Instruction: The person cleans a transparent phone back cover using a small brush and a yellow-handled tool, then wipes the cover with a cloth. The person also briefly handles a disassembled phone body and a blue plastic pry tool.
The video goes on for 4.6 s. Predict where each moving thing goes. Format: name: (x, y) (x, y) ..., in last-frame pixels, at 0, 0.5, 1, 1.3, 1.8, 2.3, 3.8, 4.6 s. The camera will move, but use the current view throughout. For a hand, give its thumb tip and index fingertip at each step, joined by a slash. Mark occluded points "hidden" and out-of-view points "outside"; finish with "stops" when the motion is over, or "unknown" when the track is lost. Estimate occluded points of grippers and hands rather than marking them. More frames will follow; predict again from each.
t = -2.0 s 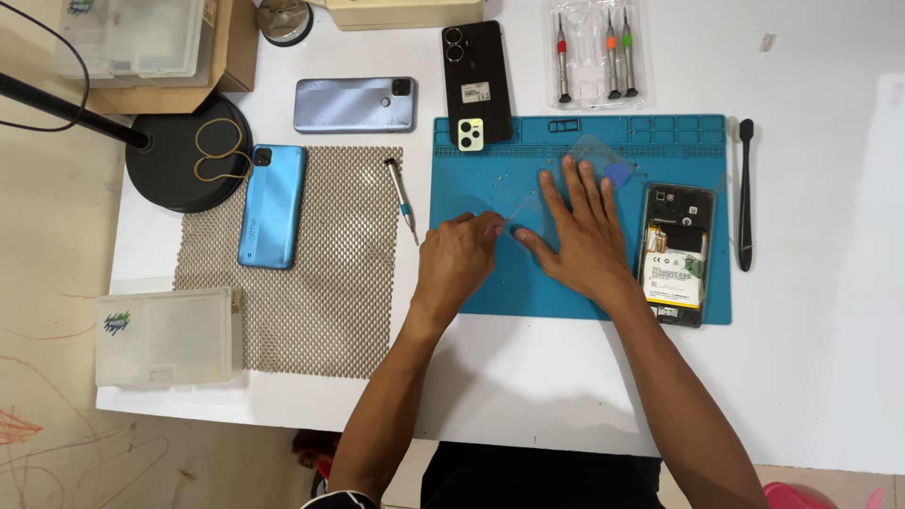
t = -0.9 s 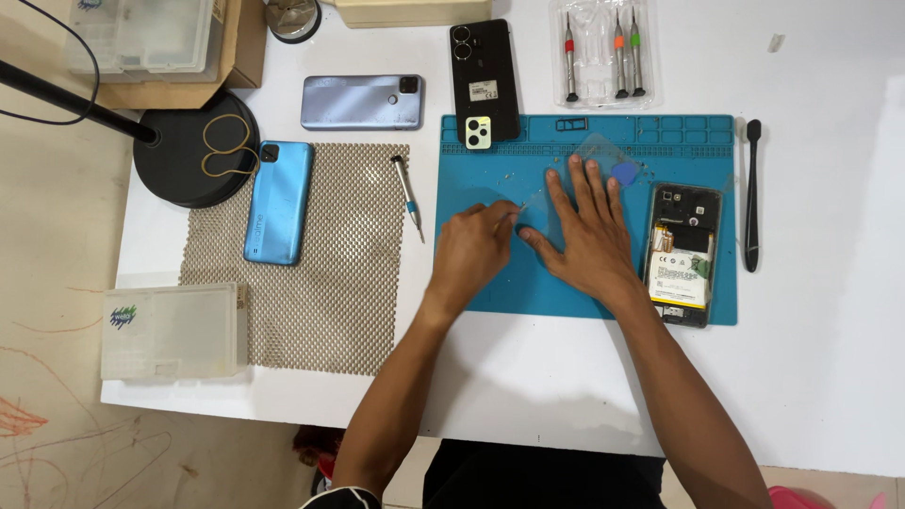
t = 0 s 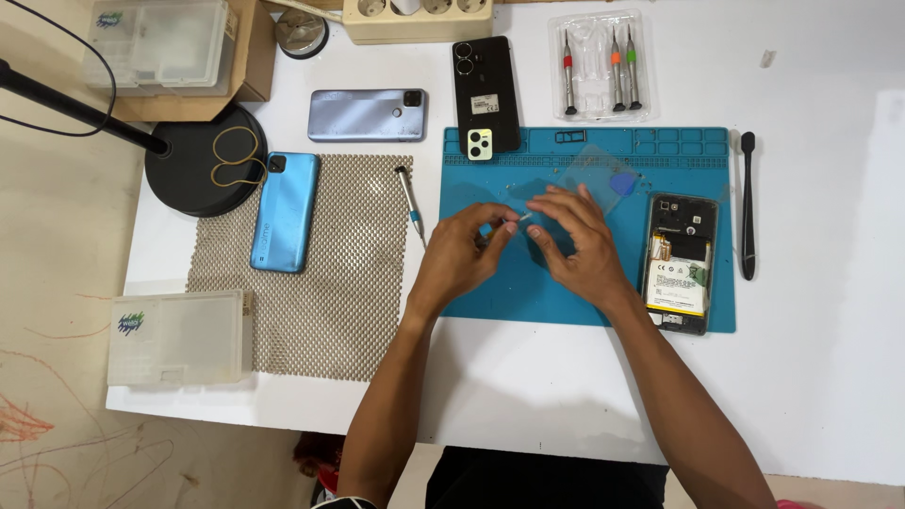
transparent phone back cover: (573, 206) (574, 206) (571, 206) (572, 204) (574, 204) (574, 201) (608, 204) (594, 196)
yellow-handled screwdriver: (488, 235) (486, 235) (514, 225) hidden hidden hidden (503, 225) (505, 224)
left hand: (515, 226)/(516, 216) (506, 227)/(507, 221) (507, 231)/(508, 228) (512, 231)/(513, 226) (512, 228)/(514, 223) (517, 226)/(519, 222) (548, 214)/(548, 208) (542, 216)/(548, 219)
right hand: (528, 235)/(528, 210) (591, 192)/(578, 195) (583, 203)/(579, 162) (541, 226)/(557, 187) (540, 224)/(557, 189) (540, 224)/(555, 195) (562, 220)/(557, 204) (614, 196)/(609, 177)

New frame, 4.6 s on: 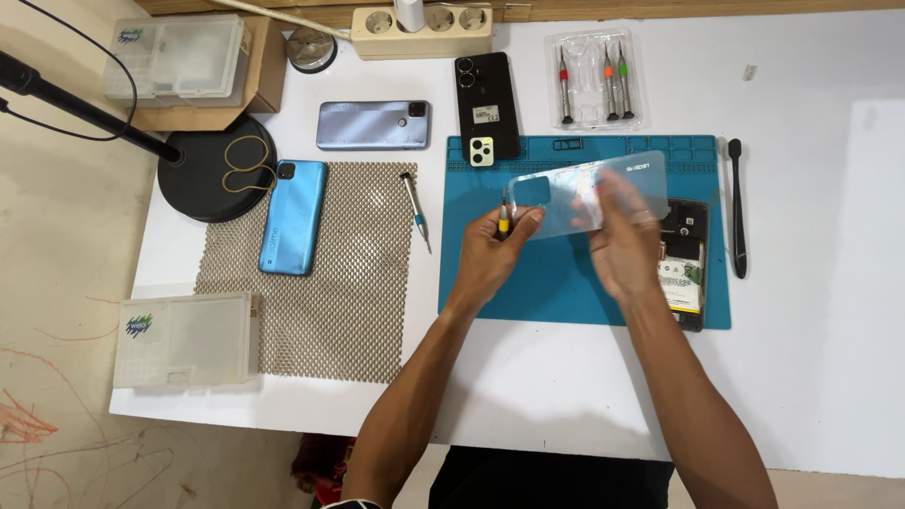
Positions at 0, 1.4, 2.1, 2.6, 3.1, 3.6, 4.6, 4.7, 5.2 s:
transparent phone back cover: (585, 197) (571, 173) (582, 169) (586, 168) (582, 165) (584, 163) (576, 171) (564, 180) (545, 183)
left hand: (538, 216)/(544, 220) (537, 232)/(552, 218) (530, 223)/(550, 216) (535, 221)/(541, 214) (540, 222)/(539, 226) (547, 232)/(556, 235) (539, 228)/(535, 206) (550, 235)/(546, 217) (548, 232)/(548, 220)
right hand: (604, 195)/(599, 180) (587, 202)/(574, 204) (582, 204)/(585, 194) (561, 217)/(580, 194) (571, 209)/(571, 202) (583, 202)/(574, 202) (578, 208)/(567, 207) (580, 209)/(569, 217) (574, 210)/(566, 206)

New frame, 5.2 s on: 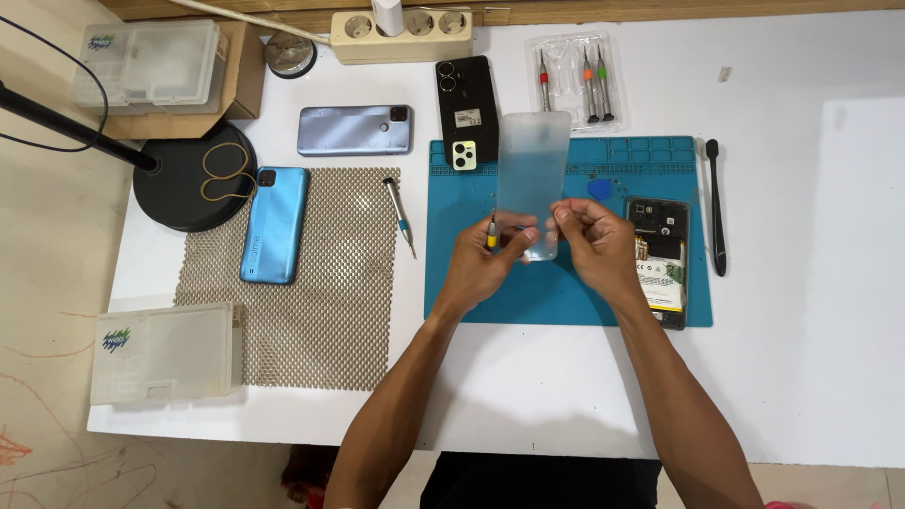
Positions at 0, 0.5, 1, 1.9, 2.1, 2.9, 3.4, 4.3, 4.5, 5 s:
transparent phone back cover: (530, 185) (530, 186) (539, 193) (549, 195) (533, 218) (540, 230) (535, 232) (542, 221) (534, 232) (516, 236)
yellow-handled screwdriver: (491, 240) (492, 239) (499, 242) (491, 238) (483, 230) (462, 221) (458, 217) (477, 234) (473, 235) (482, 231)
left hand: (535, 234)/(534, 222) (536, 230)/(535, 228) (545, 240)/(543, 236) (535, 241)/(534, 236) (529, 229)/(522, 207) (506, 213)/(500, 201) (496, 205)/(492, 193) (512, 216)/(519, 206) (511, 224)/(508, 217) (510, 227)/(501, 211)
right hand: (560, 212)/(551, 208) (564, 217)/(555, 204) (590, 193)/(563, 207) (563, 205)/(553, 197) (558, 207)/(546, 217) (540, 206)/(552, 208) (540, 210)/(544, 211) (558, 204)/(590, 162) (557, 200)/(573, 170) (526, 219)/(531, 195)

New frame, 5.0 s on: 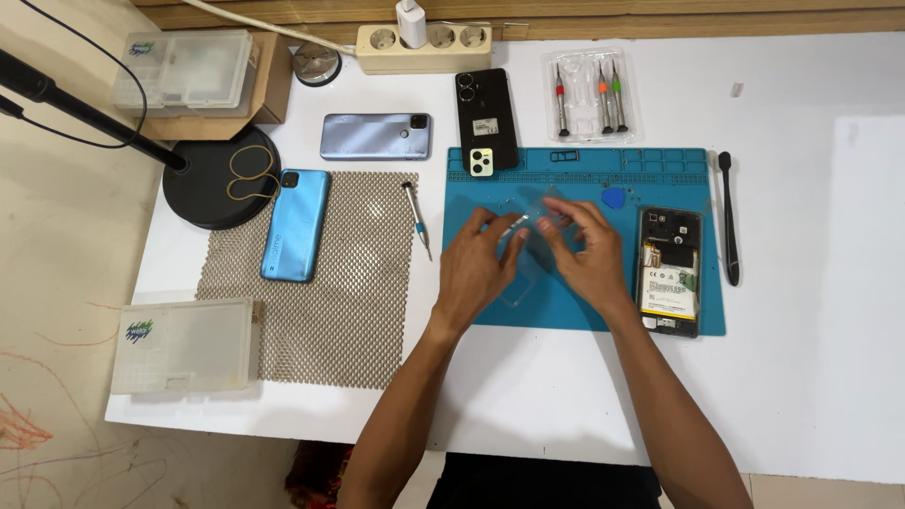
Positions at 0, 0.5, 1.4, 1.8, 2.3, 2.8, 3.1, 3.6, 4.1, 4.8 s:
left hand: (525, 234)/(516, 218) (503, 223)/(498, 204) (512, 241)/(511, 234) (508, 244)/(507, 234) (515, 240)/(512, 229) (516, 246)/(513, 228) (519, 244)/(517, 223) (512, 246)/(511, 235) (510, 246)/(508, 236) (518, 236)/(518, 223)
right hand: (540, 227)/(546, 204) (580, 207)/(579, 223) (520, 252)/(557, 198) (519, 251)/(556, 198) (520, 255)/(555, 200) (521, 256)/(556, 200) (526, 260)/(554, 199) (523, 256)/(554, 199) (518, 254)/(555, 200) (524, 263)/(553, 204)

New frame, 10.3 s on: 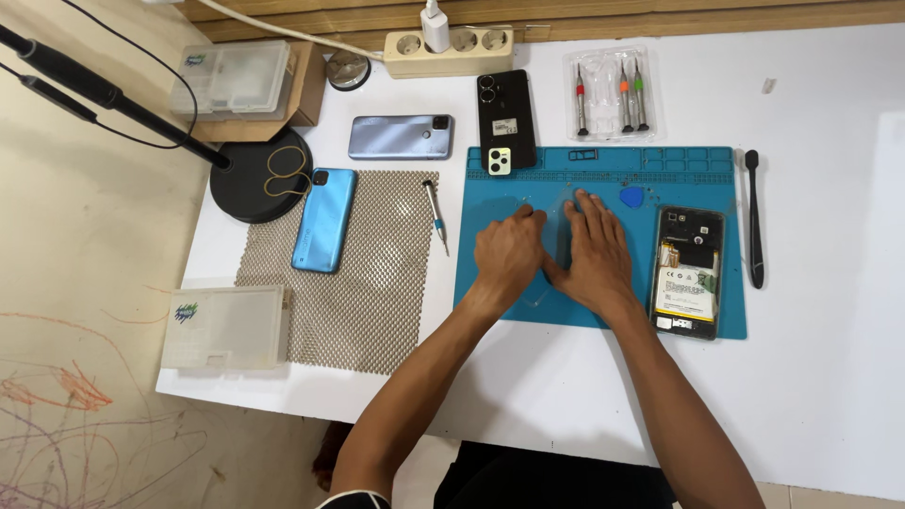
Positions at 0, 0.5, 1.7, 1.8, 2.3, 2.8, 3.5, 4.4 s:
transparent phone back cover: (553, 246) (555, 246) (551, 258) (551, 258) (556, 262) (554, 265) (551, 267) (566, 207)
yellow-handled screwdriver: hidden hidden (504, 235) (494, 242) (518, 273) (508, 266) (479, 226) (479, 226)
left hand: (538, 238)/(536, 229) (536, 223)/(538, 223) (523, 231)/(529, 221) (523, 237)/(517, 223) (550, 295)/(524, 266) (540, 284)/(510, 253) (547, 309)/(494, 280) (548, 205)/(499, 163)
right hand: (542, 261)/(571, 205) (543, 261)/(572, 205) (599, 210)/(599, 208) (603, 213)/(610, 218) (567, 260)/(599, 218) (552, 282)/(600, 221) (584, 246)/(597, 219) (589, 240)/(595, 247)

